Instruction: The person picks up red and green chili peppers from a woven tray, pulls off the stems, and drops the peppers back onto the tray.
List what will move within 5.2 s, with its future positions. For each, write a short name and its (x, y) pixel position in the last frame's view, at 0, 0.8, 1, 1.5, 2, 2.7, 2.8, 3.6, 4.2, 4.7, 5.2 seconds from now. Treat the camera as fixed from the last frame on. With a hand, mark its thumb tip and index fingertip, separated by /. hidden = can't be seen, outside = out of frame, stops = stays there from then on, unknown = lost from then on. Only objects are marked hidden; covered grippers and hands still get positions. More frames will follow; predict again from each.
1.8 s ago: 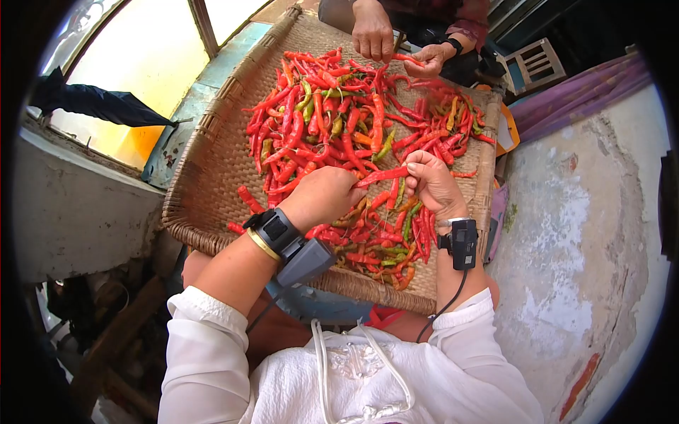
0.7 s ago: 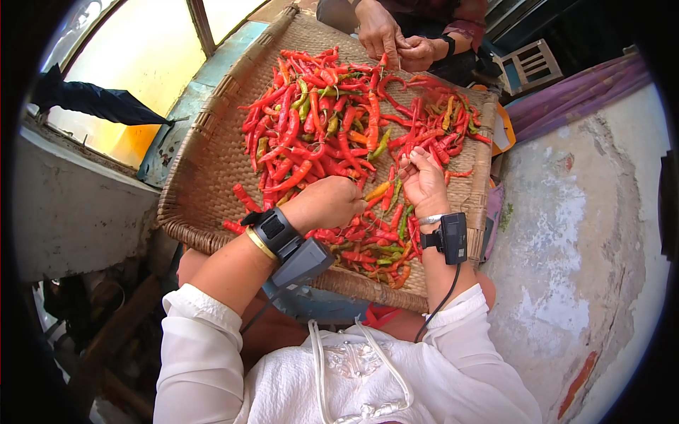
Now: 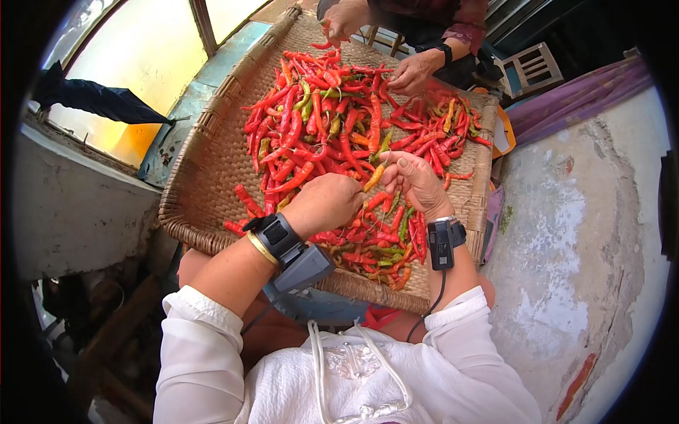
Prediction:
bright orange chili pepper: (360, 140) (360, 140) (359, 145) (379, 175) (365, 201) (366, 172) (363, 184) (397, 141) stops
curved orange-red chili pepper: hidden (373, 128) (375, 135) (387, 155) (379, 165) hidden hidden (365, 176) (365, 176) (365, 176) hidden
left hand: (364, 198)/(350, 200) (358, 215)/(351, 210) (361, 204)/(356, 197) (363, 183)/(369, 154) (333, 196)/(334, 191) (361, 188)/(346, 185) (364, 192)/(349, 189) (346, 191)/(357, 175) (341, 184)/(348, 177) (362, 154)/(362, 156) (379, 152)/(368, 137)
right hand: (397, 158)/(386, 152) (367, 144)/(375, 135) (369, 155)/(372, 156) (392, 180)/(390, 174) (391, 183)/(387, 170) (389, 163)/(379, 157) (382, 165)/(372, 165) (423, 189)/(412, 179) (455, 187)/(443, 180) (449, 190)/(440, 184) (456, 188)/(449, 183)

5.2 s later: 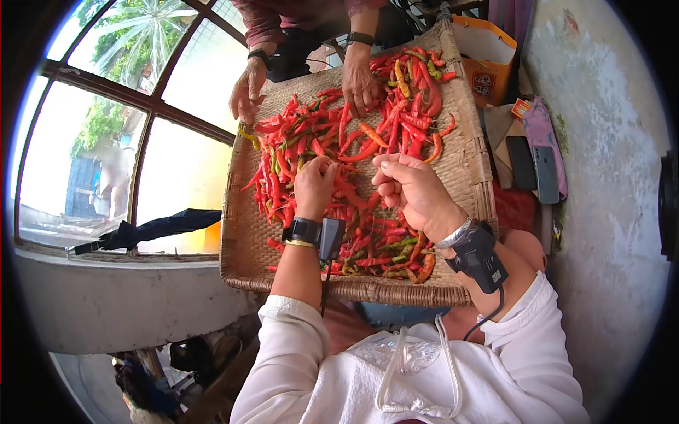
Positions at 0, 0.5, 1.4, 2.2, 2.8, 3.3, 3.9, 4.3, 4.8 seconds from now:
left hand: (336, 166)/(325, 159) (351, 177)/(347, 167) (372, 205)/(361, 202) (388, 197)/(376, 183) (372, 174)/(367, 160) (338, 192)/(327, 178) (357, 190)/(352, 179) (371, 203)/(369, 194) (354, 171)/(353, 161)
right hand: (384, 164)/(377, 163) (388, 163)/(380, 163) (391, 157)/(383, 157) (393, 154)/(384, 155) (392, 155)/(383, 154) (387, 161)/(379, 161) (382, 166)/(377, 164) (376, 180)/(379, 181) (384, 155)/(380, 160)

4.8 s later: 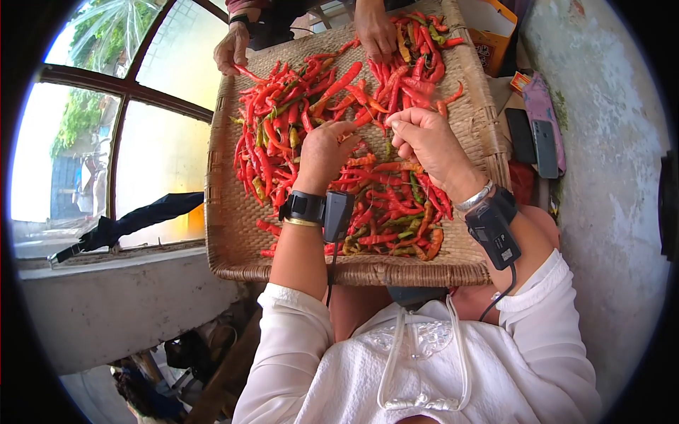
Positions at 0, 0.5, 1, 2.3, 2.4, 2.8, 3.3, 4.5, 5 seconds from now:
curved red chili pepper: hidden hidden hidden (363, 138) (379, 141) (387, 145) hidden hidden hidden
wrinkled orange chili pepper: (398, 166) (398, 166) (398, 166) (398, 166) (398, 166) (398, 166) (398, 166) (391, 158) (370, 123)
left hand: (354, 139)/(352, 129) (359, 149)/(356, 145) (362, 150)/(367, 137) (364, 151)/(361, 143) (376, 154)/(375, 146) (357, 151)/(348, 144) (374, 162)/(359, 164) (380, 166)/(383, 156) (345, 122)/(346, 118)
right hand: (393, 119)/(388, 125) (393, 118)/(386, 128) (393, 119)/(387, 128) (386, 133)/(381, 135) (381, 142)/(378, 143) (404, 131)/(400, 128) (382, 143)/(380, 136) (393, 162)/(394, 144) (401, 141)/(409, 128)

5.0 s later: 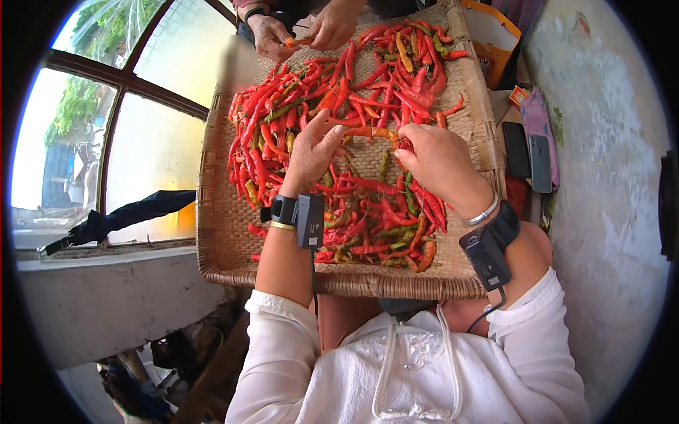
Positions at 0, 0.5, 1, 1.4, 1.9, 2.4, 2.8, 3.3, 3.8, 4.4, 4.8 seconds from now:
wrinkled orange chili pepper: (370, 132) (385, 141) hidden hidden hidden hidden hidden hidden hidden hidden hidden
left hand: (344, 130)/(344, 126) (350, 185)/(350, 177) (349, 189)/(343, 181) (332, 195)/(331, 186) (346, 174)/(344, 171) (345, 182)/(331, 180) (347, 181)/(336, 180) (356, 171)/(351, 168) (342, 168)/(331, 165) (344, 163)/(327, 170) (350, 177)/(342, 181)
right hand: (400, 152)/(409, 140) (397, 167)/(405, 159) (395, 169)/(405, 161) (394, 168)/(404, 161) (385, 166)/(387, 163) (384, 148)/(380, 140) (382, 152)/(379, 146) (380, 157)/(379, 149) (391, 133)/(390, 128) (381, 152)/(377, 146) (379, 159)/(377, 152)

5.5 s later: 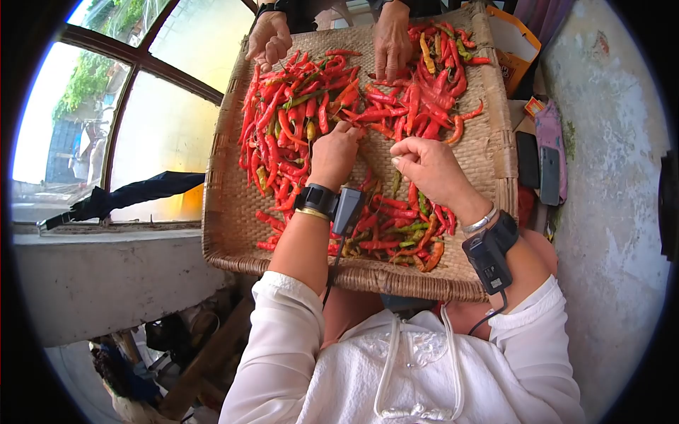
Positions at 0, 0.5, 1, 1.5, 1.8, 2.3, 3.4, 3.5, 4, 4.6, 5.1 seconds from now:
long red chili pepper: hidden hidden hidden (395, 166) (397, 113) (403, 116) (403, 116) (403, 116) (403, 116) (403, 116) hidden
large red chili pepper: hidden hidden hidden hidden hidden hidden hidden hidden hidden (349, 149) (382, 172)
left hand: (358, 146)/(358, 134) (373, 150)/(374, 143) (339, 136)/(333, 129) (390, 175)/(384, 171) (332, 148)/(318, 149) (349, 167)/(334, 171) (372, 153)/(370, 159) (363, 146)/(361, 149) (332, 160)/(313, 145) (356, 174)/(347, 171) (385, 190)/(377, 198)
right hand: (394, 162)/(394, 154) (402, 179)/(407, 170) (394, 163)/(395, 151) (396, 156)/(397, 165) (418, 124)/(410, 125) (396, 156)/(389, 159) (403, 142)/(395, 142) (408, 136)/(399, 137) (399, 150)/(392, 149) (380, 180)/(377, 184) (381, 178)/(386, 191)

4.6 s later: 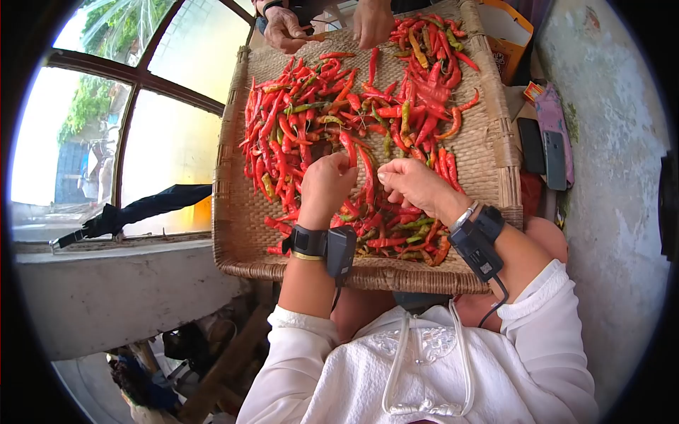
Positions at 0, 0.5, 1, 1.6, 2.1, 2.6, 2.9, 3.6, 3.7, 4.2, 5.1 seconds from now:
large red chili pepper: (348, 146) (381, 166) (415, 202) (411, 183) (405, 157) hidden hidden hidden hidden hidden hidden
green chili pepper: hidden hidden hidden hidden (317, 194) (304, 188) (298, 179) (309, 185) (312, 186) (318, 173) hidden
tapered red chili pepper: hidden hidden hidden hidden (377, 156) (367, 145) (373, 147) hidden hidden hidden hidden
slender red chili pepper: hidden hidden hidden hidden (373, 172) (373, 172) (373, 172) (370, 165) (363, 158) (335, 136) hidden
left hand: (357, 170)/(348, 168) (385, 184)/(378, 192) (358, 154)/(353, 156) (372, 163)/(367, 153) (307, 168)/(317, 180) (291, 161)/(302, 172) (285, 165)/(291, 169) (296, 155)/(306, 163) (299, 154)/(309, 164) (309, 156)/(319, 163) (281, 154)/(290, 148)
right hand: (380, 174)/(378, 179) (380, 173)/(387, 185) (421, 207)/(432, 202) (415, 189)/(432, 192) (415, 165)/(424, 171) (377, 155)/(389, 150) (380, 150)/(390, 149) (377, 177)/(390, 178) (373, 166)/(382, 171) (326, 184)/(331, 187) (362, 147)/(368, 151)

